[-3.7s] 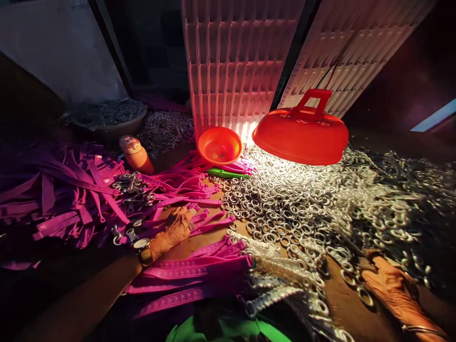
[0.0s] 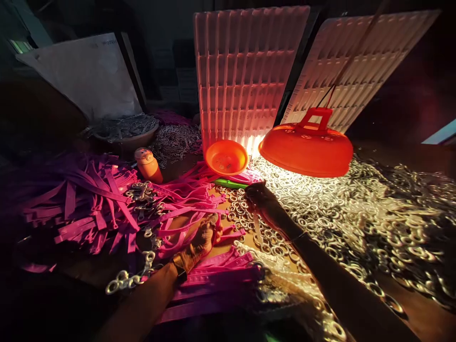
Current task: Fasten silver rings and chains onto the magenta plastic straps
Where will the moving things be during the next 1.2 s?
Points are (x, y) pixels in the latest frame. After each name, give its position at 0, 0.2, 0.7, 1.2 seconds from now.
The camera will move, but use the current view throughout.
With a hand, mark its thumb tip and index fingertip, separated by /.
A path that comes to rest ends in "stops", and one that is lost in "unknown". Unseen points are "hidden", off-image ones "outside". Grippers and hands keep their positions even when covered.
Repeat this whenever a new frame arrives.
small silver ring: (249, 193) (236, 210) (228, 219) (227, 218)
right hand: (248, 191)/(248, 193) (233, 210)/(234, 213) (232, 222)/(233, 222) (228, 223)/(228, 221)

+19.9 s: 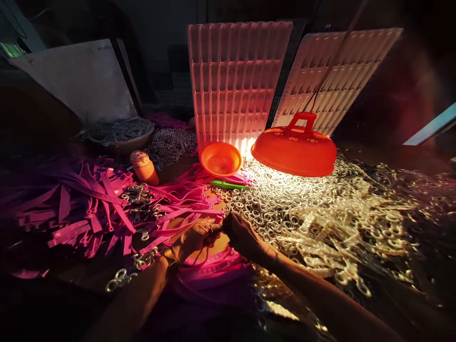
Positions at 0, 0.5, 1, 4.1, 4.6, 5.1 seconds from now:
magenta plastic strap: (212, 234) (215, 223) (217, 224) (214, 225) (209, 296) (235, 314)
small silver ring: hidden (231, 201) (222, 215) (222, 217) (233, 278) (245, 311)
left hand: (221, 226)/(218, 232) (213, 217)/(214, 222) (215, 223)/(217, 224) (223, 229)/(221, 234) (234, 269)/(222, 285) (242, 312)/(240, 341)
right hand: (227, 226)/(227, 227) (231, 202)/(234, 202) (225, 217)/(227, 216) (223, 218)/(224, 225) (233, 291)/(231, 277) (244, 329)/(233, 298)

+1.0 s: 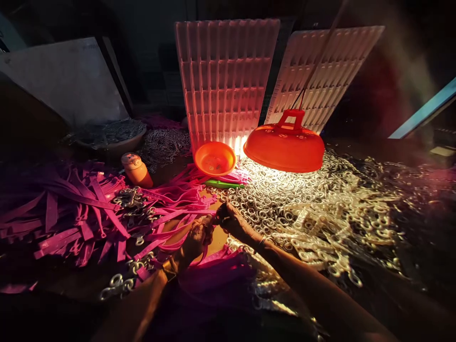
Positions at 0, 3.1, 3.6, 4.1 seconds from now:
magenta plastic strap: (212, 224) (209, 225) (205, 299) (231, 315)
small silver ring: (217, 216) (217, 217) (228, 279) (242, 311)
left hand: (209, 223)/(212, 225) (218, 229)/(216, 235) (228, 270)/(217, 287) (238, 313)/outside
right hand: (220, 217)/(222, 216) (218, 219)/(220, 226) (229, 292)/(227, 277) (241, 329)/(229, 298)

